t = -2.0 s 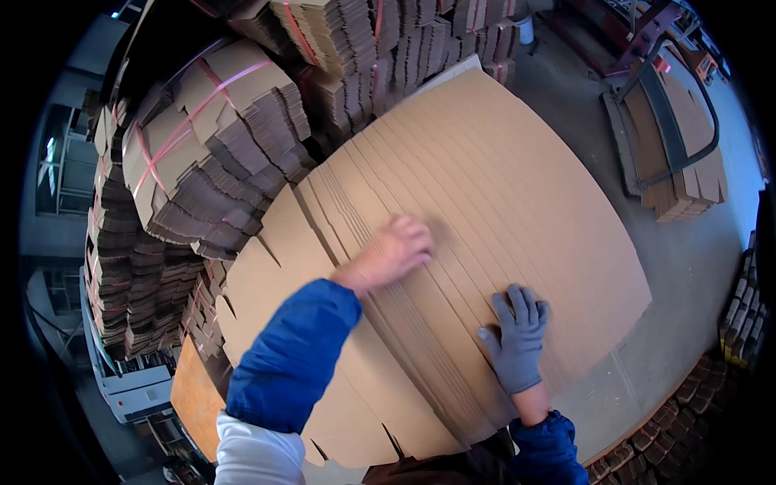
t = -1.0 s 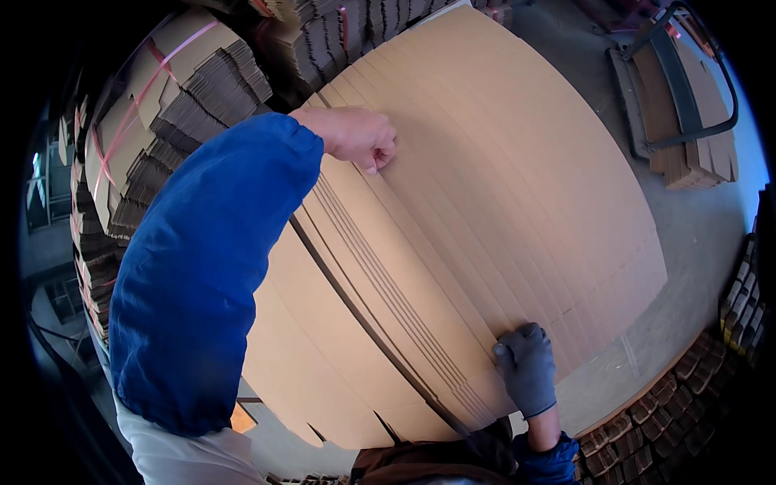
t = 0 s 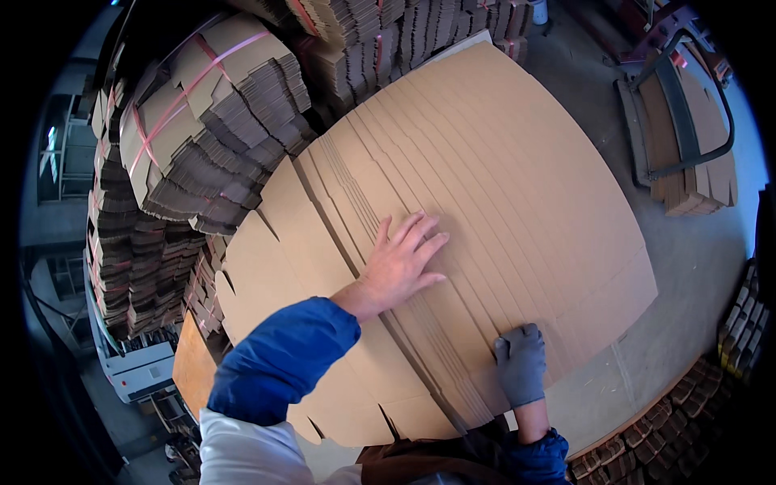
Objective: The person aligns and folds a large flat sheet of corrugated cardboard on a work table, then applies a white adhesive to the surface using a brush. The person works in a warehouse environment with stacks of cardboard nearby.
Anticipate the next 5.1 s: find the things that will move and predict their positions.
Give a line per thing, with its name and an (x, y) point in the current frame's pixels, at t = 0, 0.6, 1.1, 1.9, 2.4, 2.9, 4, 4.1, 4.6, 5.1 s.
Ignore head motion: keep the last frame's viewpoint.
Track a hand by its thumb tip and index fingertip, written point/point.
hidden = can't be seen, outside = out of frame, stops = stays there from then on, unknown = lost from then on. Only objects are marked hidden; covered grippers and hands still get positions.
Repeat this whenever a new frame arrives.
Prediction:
fanned stack of flat cardboard sheets: (479, 218) (489, 230) (471, 219) (468, 215) (466, 214) (467, 213) (469, 215) (470, 215) (474, 217) (476, 230)
left hand: (436, 274)/(441, 231) (441, 280)/(440, 231) (424, 237)/(414, 212) (425, 236)/(414, 211) (426, 235)/(415, 212) (425, 237)/(413, 213) (423, 236)/(411, 213) (423, 236)/(411, 213) (422, 234)/(412, 211) (419, 245)/(417, 225)
right hand: (498, 341)/(506, 339) (488, 338)/(494, 331) (478, 333)/(486, 322) (479, 328)/(488, 321) (479, 328)/(488, 322) (479, 328)/(489, 322) (479, 329)/(488, 323) (479, 329)/(487, 322) (478, 330)/(487, 323) (477, 321)/(487, 317)

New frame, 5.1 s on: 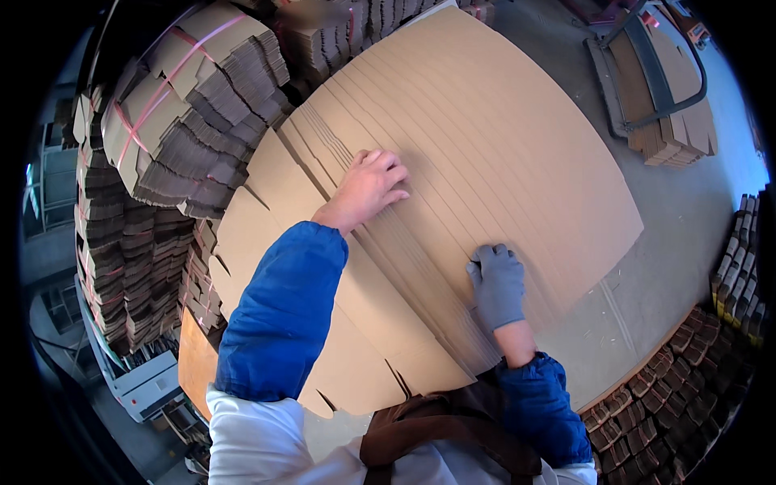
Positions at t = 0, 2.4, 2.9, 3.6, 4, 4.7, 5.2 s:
fanned stack of flat cardboard sheets: (458, 176) (464, 174) (455, 175) (456, 162) (453, 156) (457, 151) (461, 161)
left hand: (405, 195)/(401, 176) (429, 245)/(423, 232) (422, 256)/(412, 242) (329, 131)/(338, 126) (329, 134)/(331, 131) (333, 124)/(333, 127) (338, 125)/(341, 120)
right hand: (470, 265)/(480, 260) (448, 252)/(455, 251) (452, 255)/(458, 253) (456, 270)/(463, 271) stops

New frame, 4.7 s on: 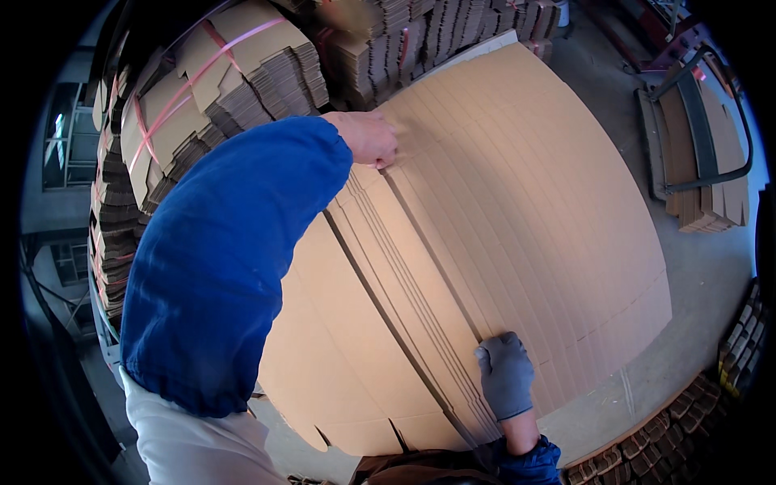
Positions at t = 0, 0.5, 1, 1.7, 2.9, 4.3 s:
fanned stack of flat cardboard sheets: (503, 218) (506, 231) (506, 253) (510, 276) (509, 277) (497, 250)
left hand: (370, 162)/(369, 165) (376, 165)/(379, 159) (412, 250)/(403, 196) (427, 249)/(403, 191) (430, 249)/(403, 191) (423, 250)/(419, 222)
right hand: (479, 351)/(485, 352) (478, 346)/(486, 346) (523, 366)/(527, 363) (497, 389)/(503, 386) (496, 388)/(500, 387) (461, 345)/(468, 345)

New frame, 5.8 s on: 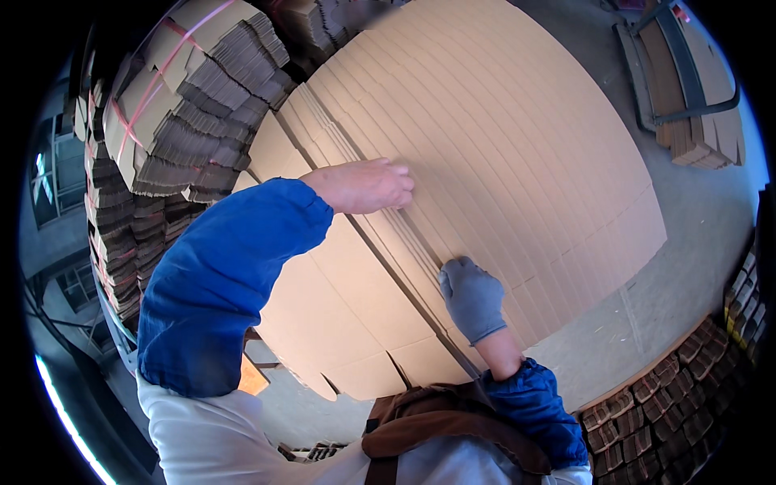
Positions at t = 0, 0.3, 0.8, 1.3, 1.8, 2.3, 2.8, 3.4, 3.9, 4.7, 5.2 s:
fanned stack of flat cardboard sheets: (479, 170) (479, 162) (464, 166) (468, 172) (468, 174) (463, 164) (455, 165) (451, 165) (452, 169) (446, 167) (439, 166)
left hand: (389, 204)/(392, 206) (394, 227)/(399, 202) (409, 246)/(402, 205) (411, 248)/(402, 202) (412, 244)/(402, 199) (413, 248)/(403, 204) (420, 250)/(415, 219) (414, 258)/(409, 225) (409, 260)/(405, 227) (402, 240)/(393, 211) (399, 232)/(388, 210)
right hand: (445, 274)/(449, 275) (445, 271)/(453, 272) (452, 270)/(460, 272) (452, 268)/(461, 268) (485, 254)/(491, 241) (451, 258)/(454, 226) stops

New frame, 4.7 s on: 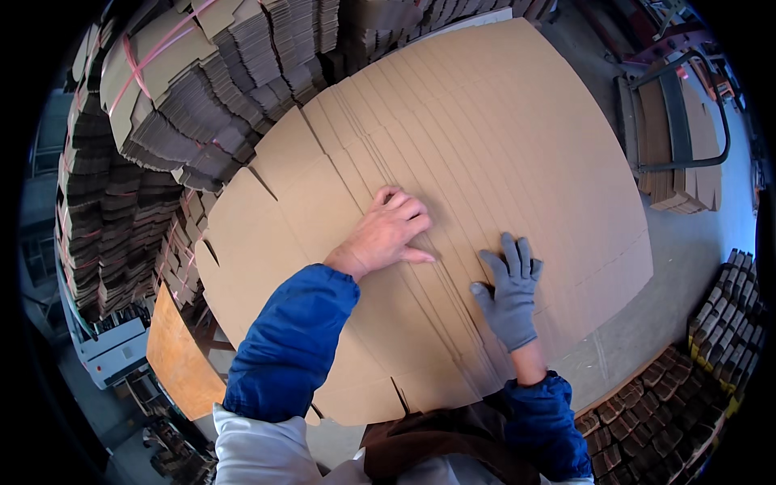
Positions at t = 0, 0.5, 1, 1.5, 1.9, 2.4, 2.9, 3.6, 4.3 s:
fanned stack of flat cardboard sheets: (479, 194) (475, 193) (489, 195) (487, 194) (485, 194) (488, 209) (486, 203) (479, 202) (481, 210)
left hand: (426, 262)/(423, 231) (426, 253)/(418, 230) (417, 239)/(412, 236) (421, 239)/(414, 238) (420, 238)/(414, 238) (421, 233)/(414, 232) (426, 272)/(430, 258) (428, 290)/(427, 266) (430, 294)/(433, 279)
right hand: (475, 287)/(484, 254) (475, 283)/(483, 256) (455, 299)/(457, 297) (455, 297)/(461, 299) (453, 297)/(458, 298) (469, 293)/(483, 264) (458, 293)/(471, 262) stops

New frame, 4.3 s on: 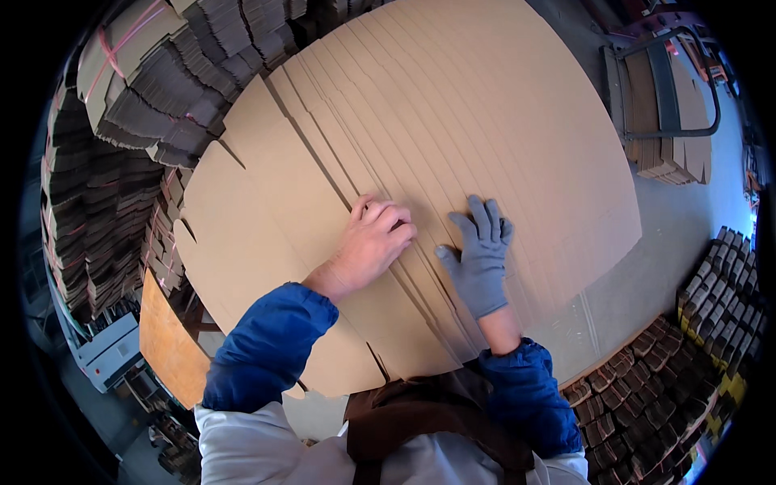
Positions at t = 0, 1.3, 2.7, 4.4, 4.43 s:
fanned stack of flat cardboard sheets: (458, 164) (453, 161) (454, 158) (457, 188) (457, 186)
left hand: (409, 251)/(411, 235) (418, 263)/(416, 242) (414, 267)/(411, 241) (404, 256)/(400, 240) (403, 253)/(400, 240)

